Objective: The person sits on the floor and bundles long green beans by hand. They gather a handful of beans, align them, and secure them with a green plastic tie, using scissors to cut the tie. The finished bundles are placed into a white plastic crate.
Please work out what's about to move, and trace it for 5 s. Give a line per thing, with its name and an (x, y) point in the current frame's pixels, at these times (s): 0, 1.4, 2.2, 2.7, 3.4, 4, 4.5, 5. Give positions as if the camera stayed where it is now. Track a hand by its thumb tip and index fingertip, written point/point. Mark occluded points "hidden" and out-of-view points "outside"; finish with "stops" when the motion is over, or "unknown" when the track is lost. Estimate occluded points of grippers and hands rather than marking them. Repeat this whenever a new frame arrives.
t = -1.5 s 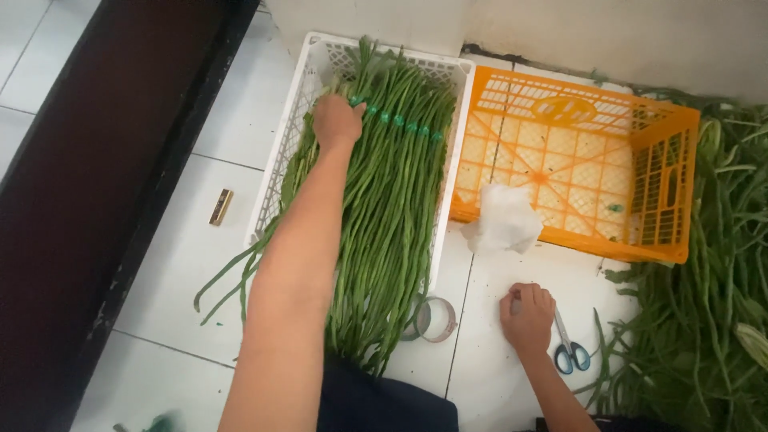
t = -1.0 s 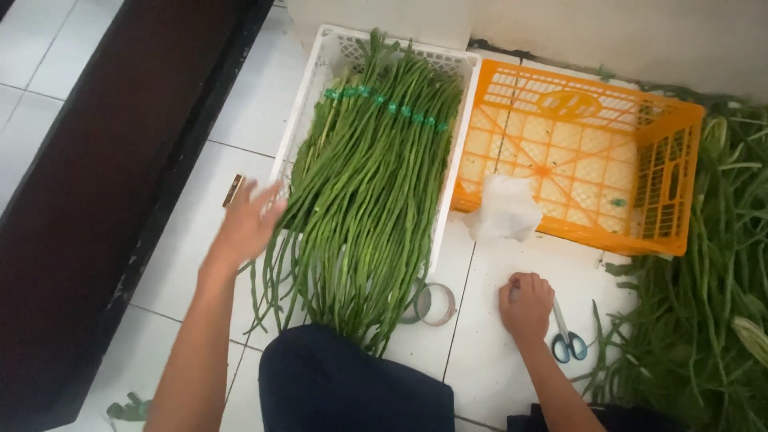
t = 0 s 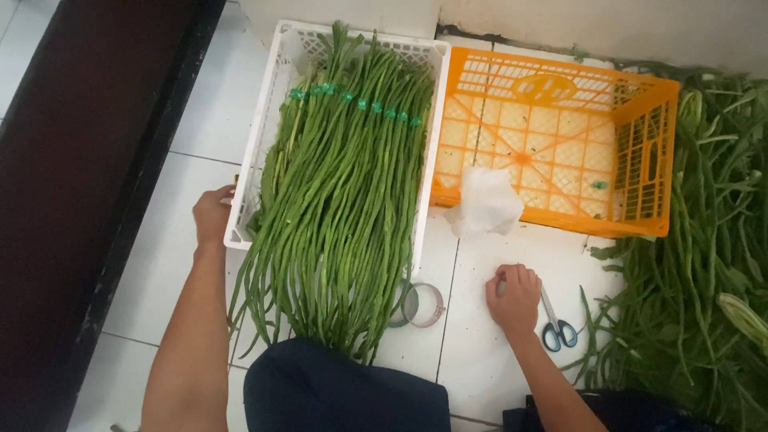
small gold rectangular object: (234, 186) (253, 192) stops
blue-handled scissors: (554, 323) (554, 323) (553, 317) (564, 318) (556, 307) stops
tan tape roll: (422, 305) (422, 305) (422, 305) (422, 305) (436, 313) stops
left hand: (237, 203)/(231, 188) (282, 213)/(274, 196) (320, 283)/(314, 252) (390, 394)/(395, 382) (449, 340)/(438, 300) (470, 323)/(467, 311) (482, 317)/(479, 314) (480, 316)/(478, 319)
right hand: (498, 278)/(497, 275) (496, 272)/(498, 268) (543, 332)/(544, 320) (528, 340)/(544, 316) (525, 336)/(534, 313) (528, 334)/(528, 321) (638, 295)/(638, 281) (660, 237)/(691, 230)

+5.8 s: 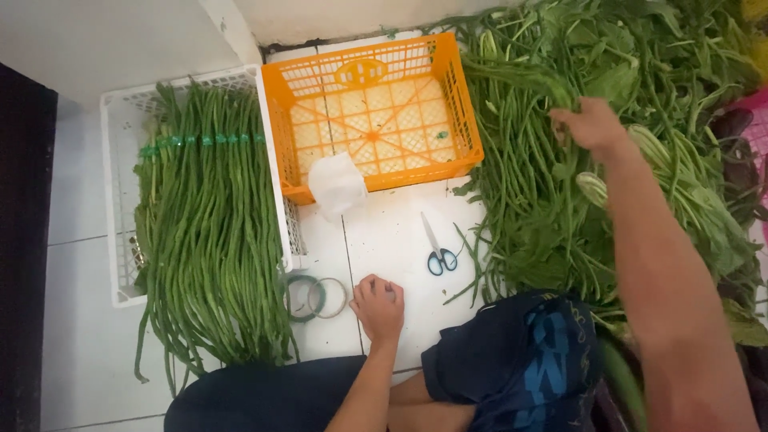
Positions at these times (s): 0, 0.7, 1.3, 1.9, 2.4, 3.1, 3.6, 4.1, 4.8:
handful of long green beans: (570, 106) (730, 100) (455, 313) (428, 321) (411, 342) (369, 362) (369, 361) (368, 358) (392, 360)
bunch of leafy greens: (596, 192) (596, 192) (596, 192) (565, 261) (561, 285) (655, 247) outside (718, 232) (689, 221)
left hand: (391, 285)/(389, 293) (385, 279)/(383, 282) (432, 254)/(434, 273) (360, 271)/(364, 293) (368, 299)/(371, 309) (319, 327)/(325, 339) (327, 318)/(332, 338) (339, 315)/(339, 320) (359, 310)/(360, 322)
right hand: (553, 113)/(558, 121) (718, 32)/(724, 30) (464, 335)/(466, 297) (545, 296)/(531, 277) (530, 306)/(534, 293) (685, 240)/(686, 212) outside (632, 224)/(641, 233) (462, 322)/(458, 266)

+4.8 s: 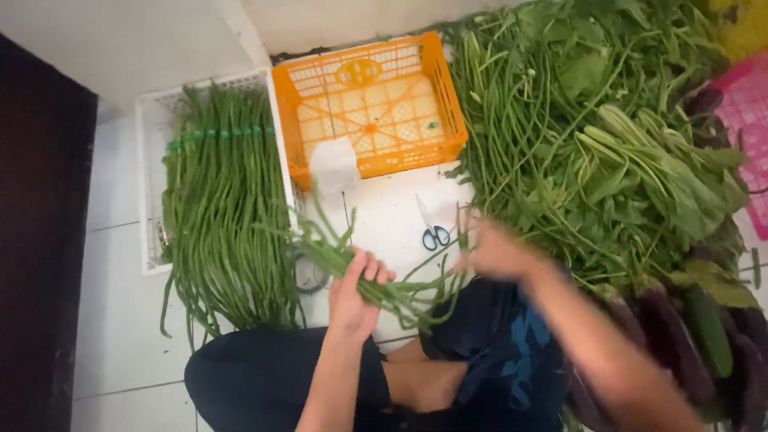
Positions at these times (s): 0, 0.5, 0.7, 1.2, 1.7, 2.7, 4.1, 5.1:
handful of long green beans: (386, 295) (433, 261) (489, 290) (474, 348) (463, 342) (453, 347) (444, 350) (443, 352)
left hand: (357, 251)/(357, 261) (394, 240)/(395, 242) (448, 269)/(457, 267) (459, 298)/(466, 290) (417, 290)/(418, 266) (376, 290)/(396, 264) (367, 284)/(375, 287) (389, 294)/(390, 287)
right hand: (449, 264)/(446, 220) (529, 289)/(526, 271) (595, 339)/(598, 332) (525, 423)/(545, 403) (450, 304)/(453, 301) (471, 283)/(488, 262) (449, 308)/(456, 294) (479, 286)/(483, 281)

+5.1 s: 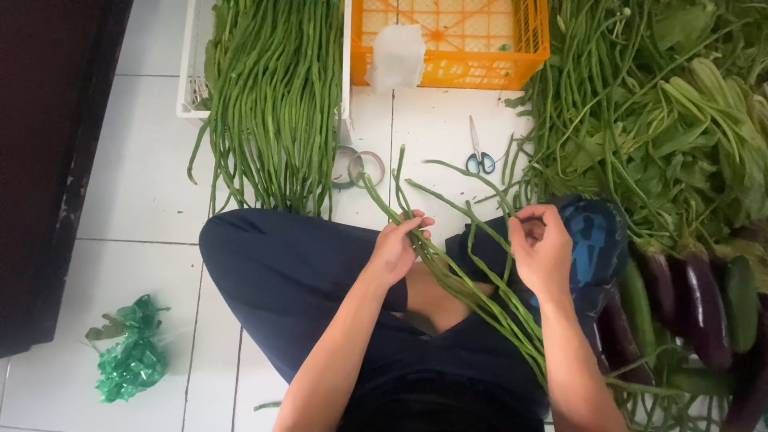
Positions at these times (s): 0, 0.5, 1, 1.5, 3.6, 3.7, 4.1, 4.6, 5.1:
handful of long green beans: (462, 282) (456, 280) (459, 282) (453, 287) (420, 281) (420, 281) (434, 282) (438, 266) (460, 284)
left hand: (418, 219)/(419, 213) (413, 208)/(427, 212) (412, 208)/(409, 222) (421, 216)/(418, 226) (414, 232)/(417, 239) (414, 232)/(418, 238) (418, 230)/(423, 238) (429, 215)/(440, 221) (437, 213)/(453, 217)
right hand: (517, 222)/(522, 219) (474, 244)/(475, 246) (513, 265)/(522, 252) (461, 277)/(475, 271) outside unknown

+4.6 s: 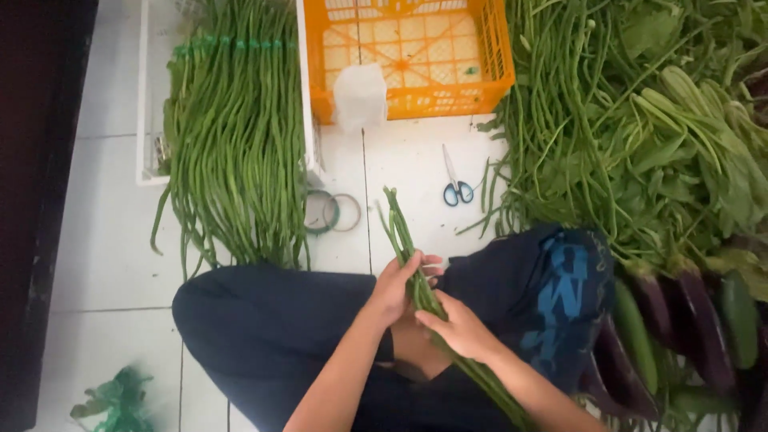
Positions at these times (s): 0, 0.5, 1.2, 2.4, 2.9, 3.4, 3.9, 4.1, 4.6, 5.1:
handful of long green beans: (430, 306) (454, 324) (473, 317) (467, 323) (453, 311) (470, 322) (471, 325) (464, 332) (477, 320) (481, 322)
left hand: (415, 255)/(428, 258) (423, 254)/(440, 255) (433, 263)/(434, 252) (418, 251)/(423, 265) (412, 243)/(410, 249) (428, 248)/(440, 254) (431, 254)/(446, 255) (429, 250)/(444, 249) (419, 249)/(421, 234) (422, 245)/(429, 245)
right hand: (422, 317)/(421, 313) (465, 348)/(460, 338) (449, 280)/(448, 271) (449, 272)/(447, 270) (435, 317)/(442, 284) (488, 369)/(498, 373) (539, 425)/(568, 415) (479, 338)/(484, 307) (447, 274)/(445, 267) (446, 269)/(448, 265)

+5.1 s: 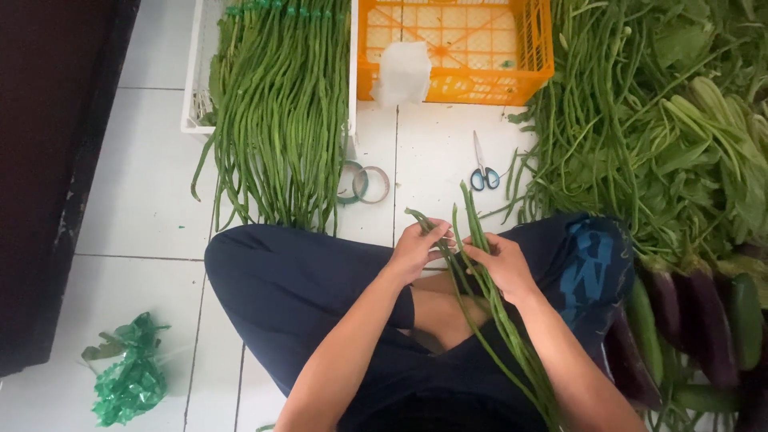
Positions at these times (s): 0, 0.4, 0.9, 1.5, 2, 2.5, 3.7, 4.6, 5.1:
handful of long green beans: (493, 302) (495, 299) (485, 297) (478, 296) (467, 289) (456, 287) (445, 286) (480, 294) (494, 298)
left hand: (442, 224)/(448, 226) (431, 212)/(439, 210) (438, 217)/(445, 217) (431, 210)/(442, 212) (426, 209)/(429, 206) (432, 211)/(432, 213) (411, 193)/(401, 218) (410, 182)/(417, 208) (448, 190)/(435, 217)
right hand: (464, 249)/(465, 246) (463, 245)/(469, 241) (452, 240)/(454, 238) (450, 244)/(455, 237) (446, 246)/(448, 245) (430, 248)/(441, 232) (428, 297)/(446, 287) (554, 413)/(568, 419) (574, 387)/(601, 381)

